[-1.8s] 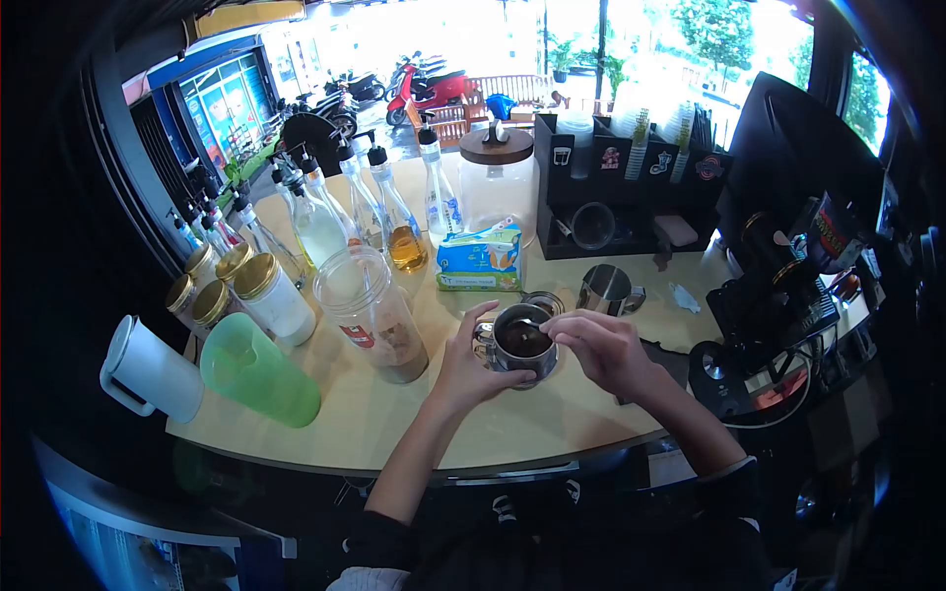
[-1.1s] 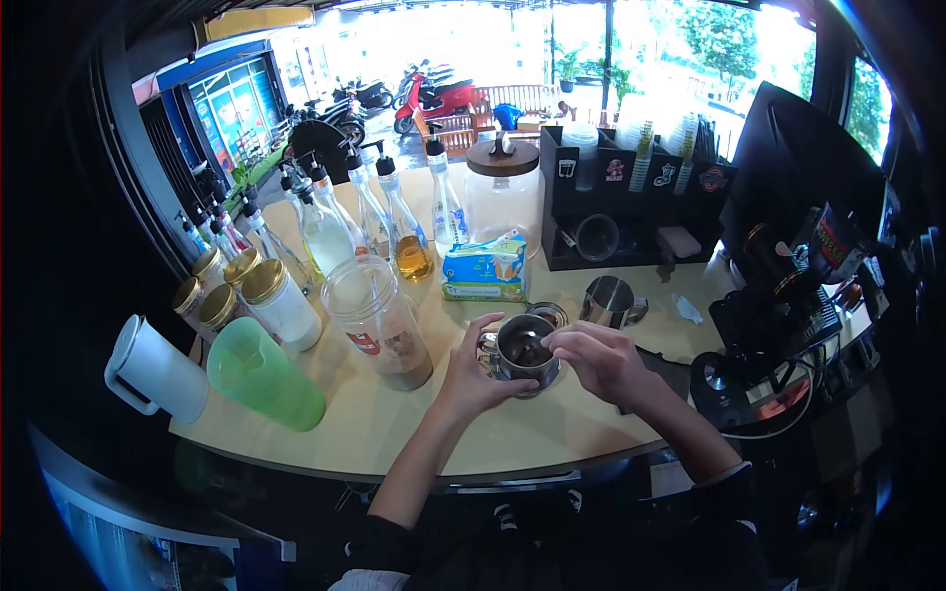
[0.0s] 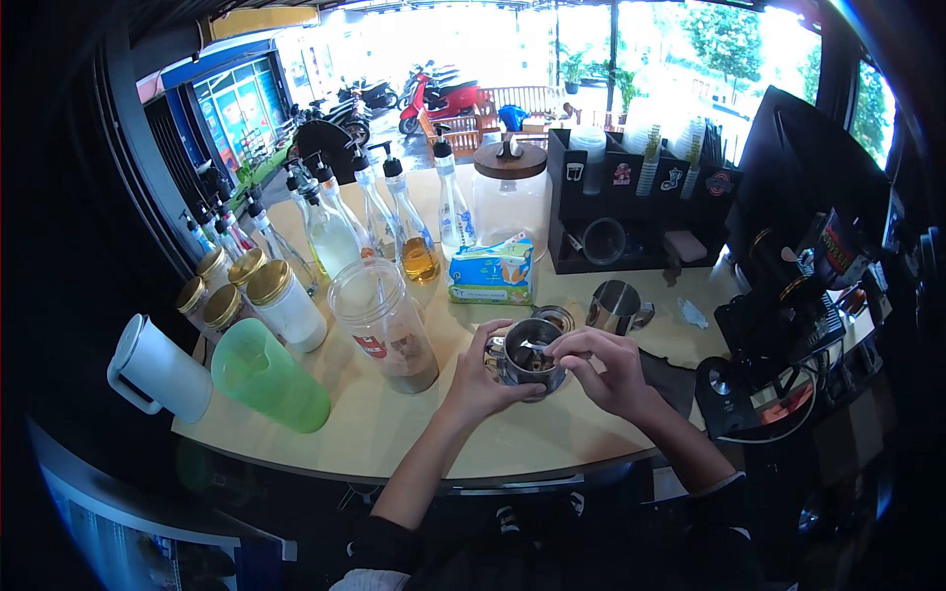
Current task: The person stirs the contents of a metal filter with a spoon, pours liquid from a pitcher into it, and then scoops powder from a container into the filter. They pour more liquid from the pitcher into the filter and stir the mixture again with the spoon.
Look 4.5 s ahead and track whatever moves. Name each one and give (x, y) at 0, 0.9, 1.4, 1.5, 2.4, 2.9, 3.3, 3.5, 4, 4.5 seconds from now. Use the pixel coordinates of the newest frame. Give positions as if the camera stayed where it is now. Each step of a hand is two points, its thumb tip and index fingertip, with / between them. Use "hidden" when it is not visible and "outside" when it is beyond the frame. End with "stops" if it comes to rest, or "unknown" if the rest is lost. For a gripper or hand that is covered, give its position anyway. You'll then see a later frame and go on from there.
metal spoon: (541, 349) (584, 352) (587, 338) (585, 339) (570, 338) (555, 353) (555, 348) (566, 338) (561, 341) (557, 345)
left hand: (543, 387)/(512, 320) (542, 376)/(542, 307) (531, 374)/(546, 305) (533, 373)/(548, 306) (526, 373)/(547, 307) (521, 375)/(553, 313) (520, 375)/(554, 316) (519, 378)/(553, 319) (522, 378)/(548, 314) (533, 371)/(542, 298)
right hand: (559, 358)/(558, 349) (605, 346)/(588, 348) (610, 322)/(591, 325) (611, 315)/(593, 319) (585, 319)/(575, 321) (576, 340)/(569, 337) (573, 330)/(564, 333) (582, 304)/(573, 315) (575, 309)/(570, 318) (579, 329)/(573, 332)

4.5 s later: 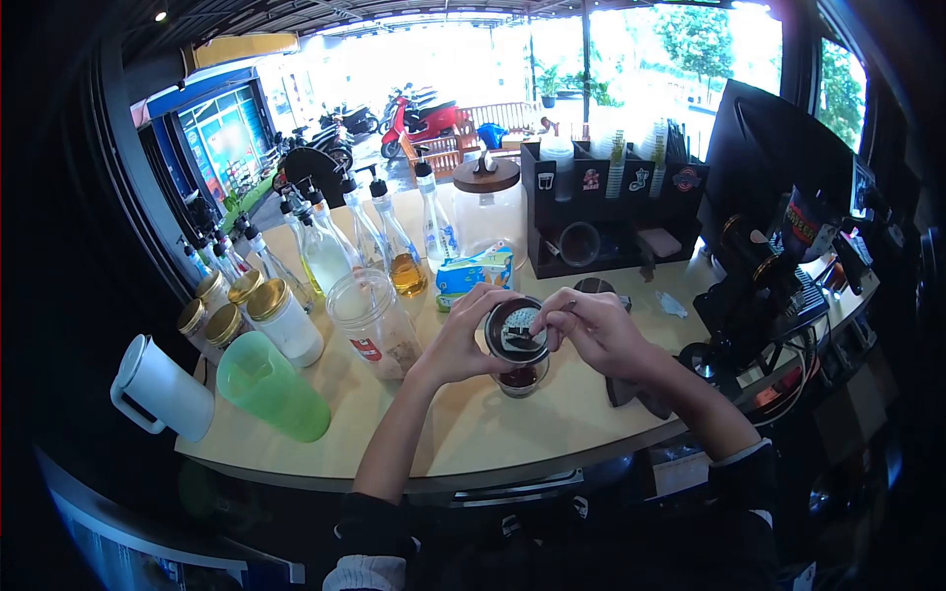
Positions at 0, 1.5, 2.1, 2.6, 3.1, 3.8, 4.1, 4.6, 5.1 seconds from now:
metal spoon: (532, 329) (534, 319) (541, 320) (555, 312) (586, 302) (565, 353) (568, 364) stops
small steel pitcher: (594, 287) (594, 287) (594, 287) (594, 287) (594, 287) (594, 287) (594, 287) (584, 311) (566, 286)
left hand: (516, 362)/(519, 293) (513, 365)/(516, 303) (514, 369)/(522, 307) (516, 370)/(517, 306) (517, 354)/(491, 299) (527, 367)/(497, 316) (524, 368)/(494, 318) (525, 370)/(492, 320) (525, 366)/(496, 311)
right hand: (551, 313)/(545, 317) (545, 291)/(541, 307) (544, 295)/(545, 305) (567, 278)/(561, 293) (626, 288)/(611, 293) (571, 365)/(565, 352) (600, 327)/(599, 311) (615, 307)/(609, 319) (613, 269)/(617, 278)

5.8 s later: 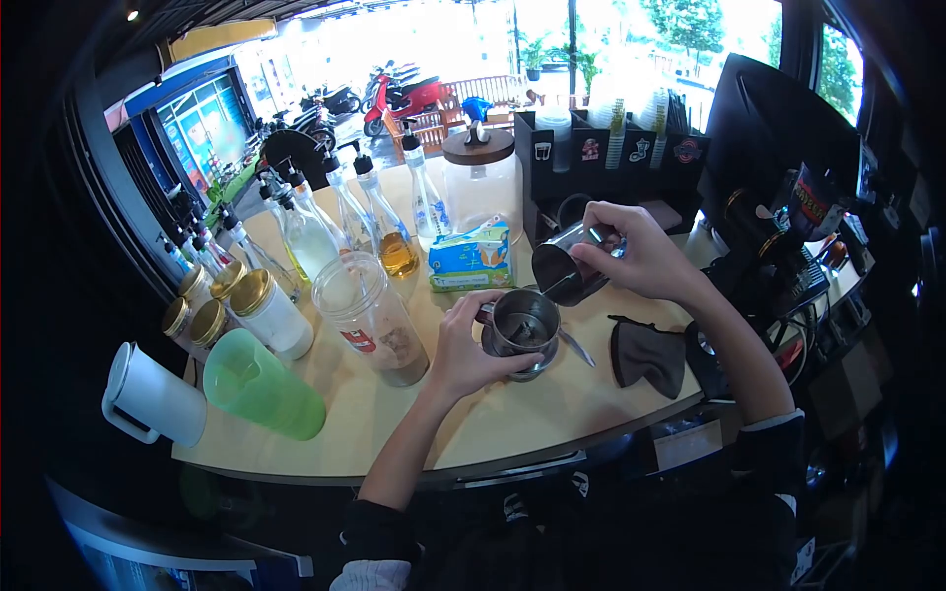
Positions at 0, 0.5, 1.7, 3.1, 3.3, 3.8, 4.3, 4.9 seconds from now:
small steel pitcher: (569, 267) (566, 261) (556, 275) (584, 300) (585, 282) (614, 281) (602, 295) (579, 309)
right hand: (576, 242)/(597, 239) (563, 244)/(584, 233) (543, 263)/(566, 244) (562, 273)/(586, 260) (570, 251)/(587, 248) (628, 243)/(637, 257) (622, 274)/(626, 287) (626, 274)/(637, 264)

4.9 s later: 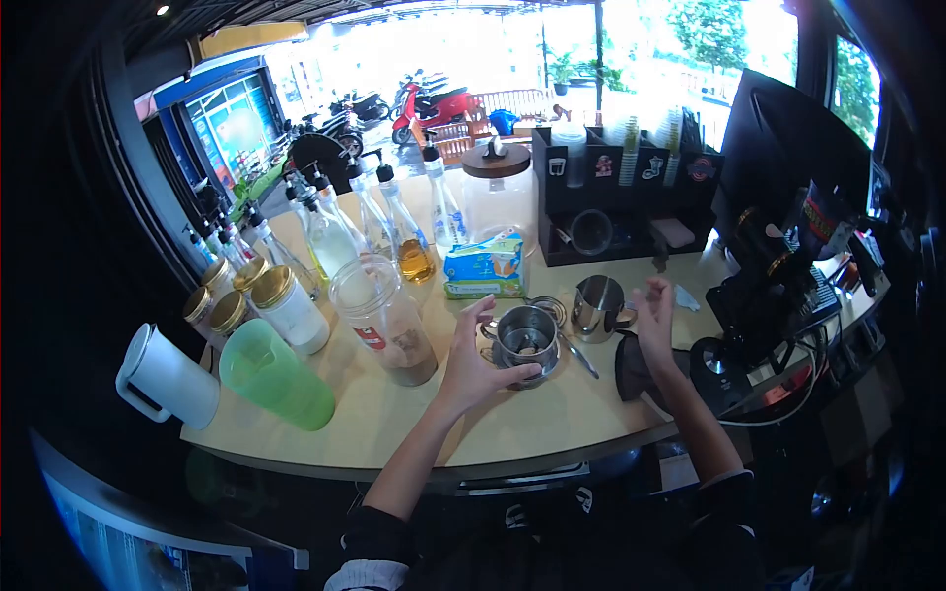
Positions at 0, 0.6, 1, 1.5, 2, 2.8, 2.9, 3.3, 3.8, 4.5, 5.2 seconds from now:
clear plastic powder jar with red label: (383, 322) (386, 320) (428, 328) (426, 330) (421, 328) (424, 326) (423, 325) (420, 325) (418, 325) (408, 320) (397, 323)
white plastic spoon: hidden hidden hidden hidden hidden (420, 313) (418, 313) (426, 312) (432, 310) (441, 272) (564, 308)
left hand: (535, 363)/(494, 301) (429, 359)/(380, 324) (441, 374)/(395, 321) (442, 376)/(392, 322) (441, 377)/(392, 321) (440, 375)/(394, 323) (441, 375)/(395, 324) (441, 375)/(394, 324) (437, 373)/(395, 328) stops
right hand: (633, 289)/(645, 280) (372, 299)/(369, 294) (429, 333)/(432, 324) (427, 340)/(427, 329) (431, 324)/(432, 329) (419, 309)/(411, 309) (421, 305)/(412, 305) (435, 309)/(427, 309) (445, 305)/(436, 306) (481, 265)/(471, 264) (588, 314)/(583, 304)

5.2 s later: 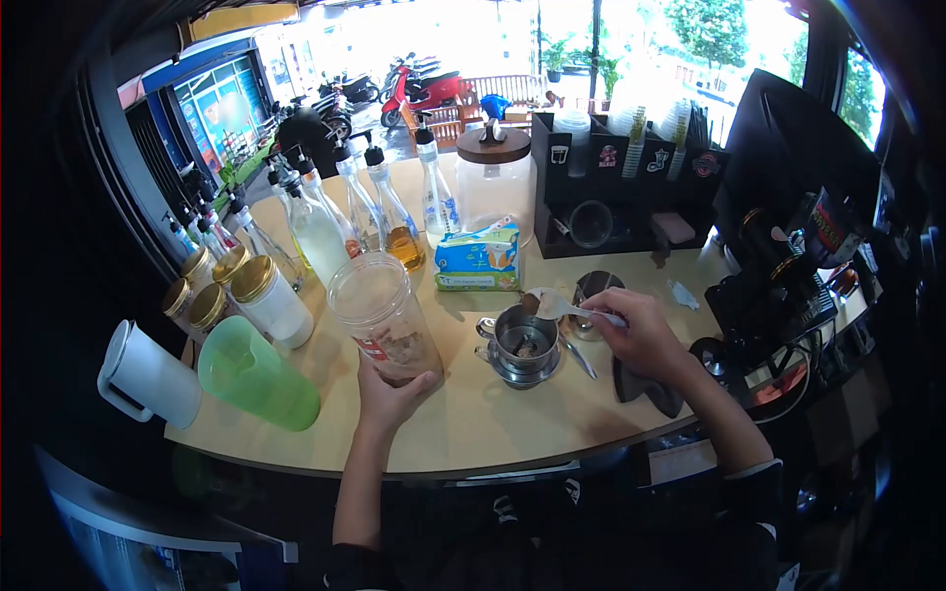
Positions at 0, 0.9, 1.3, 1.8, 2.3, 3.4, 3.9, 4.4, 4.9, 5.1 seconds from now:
small steel pitcher: (596, 293) (596, 293) (596, 293) (596, 293) (596, 293) (596, 293) (596, 293) (605, 297) (585, 295) (574, 297)
white plastic spoon: (566, 307) (573, 317) (562, 331) (562, 330) (556, 320) (393, 329) stops
left hand: (432, 371)/(390, 325) (432, 371)/(391, 325) (432, 373)/(391, 327) (432, 374)/(389, 326) (434, 373)/(389, 326) (395, 360)/(333, 332) (501, 317)/(487, 294) (528, 372)/(504, 301) stops
right hand: (594, 316)/(588, 304) (606, 330)/(599, 319) (598, 346)/(589, 334) (599, 350)/(590, 336) (596, 341)/(585, 327) (559, 260)/(553, 236) (630, 301)/(625, 306) (638, 279)/(637, 291) (603, 269)/(617, 270) (588, 273)/(603, 268)

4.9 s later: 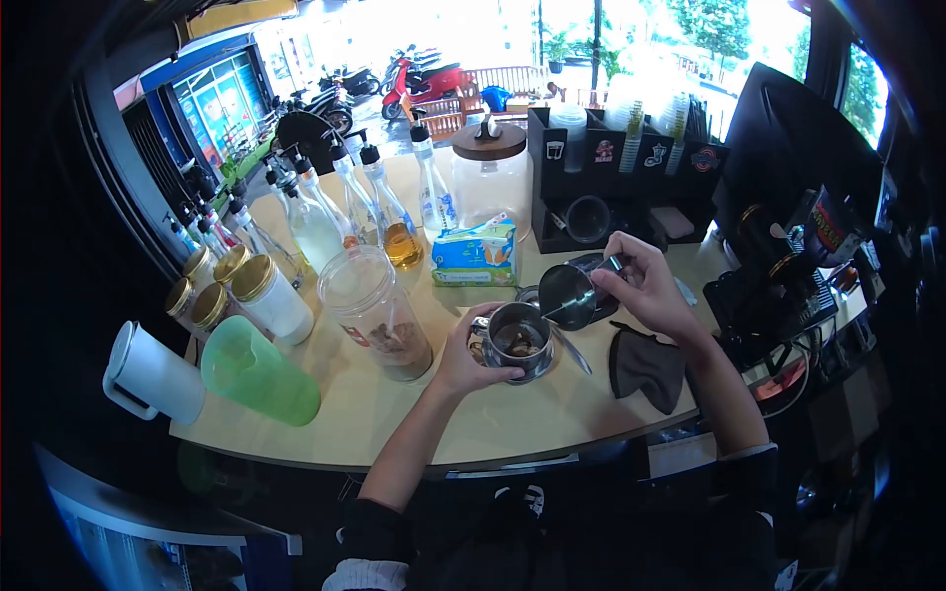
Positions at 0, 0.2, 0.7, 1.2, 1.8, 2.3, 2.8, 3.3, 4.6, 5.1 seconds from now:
small steel pitcher: (576, 294) (564, 297) (545, 296) (536, 299) (531, 299) (550, 286) (410, 298) (332, 413) stops
left hand: (521, 370)/(502, 302) (520, 370)/(503, 303) (519, 371)/(503, 302) (519, 372)/(501, 303) (519, 371)/(501, 303) (500, 348)/(470, 280) (407, 396)/(390, 387) (278, 406)/(221, 385) (271, 401)/(219, 355) (270, 403)/(219, 358)
right hand: (594, 268)/(608, 270) (579, 272)/(594, 267) (550, 285)/(566, 267) (541, 293)/(544, 273) (539, 294)/(534, 278) (559, 271)/(570, 257) (473, 234)/(507, 236) (368, 372)/(381, 383) (372, 391)/(375, 395) (367, 393)/(370, 397)

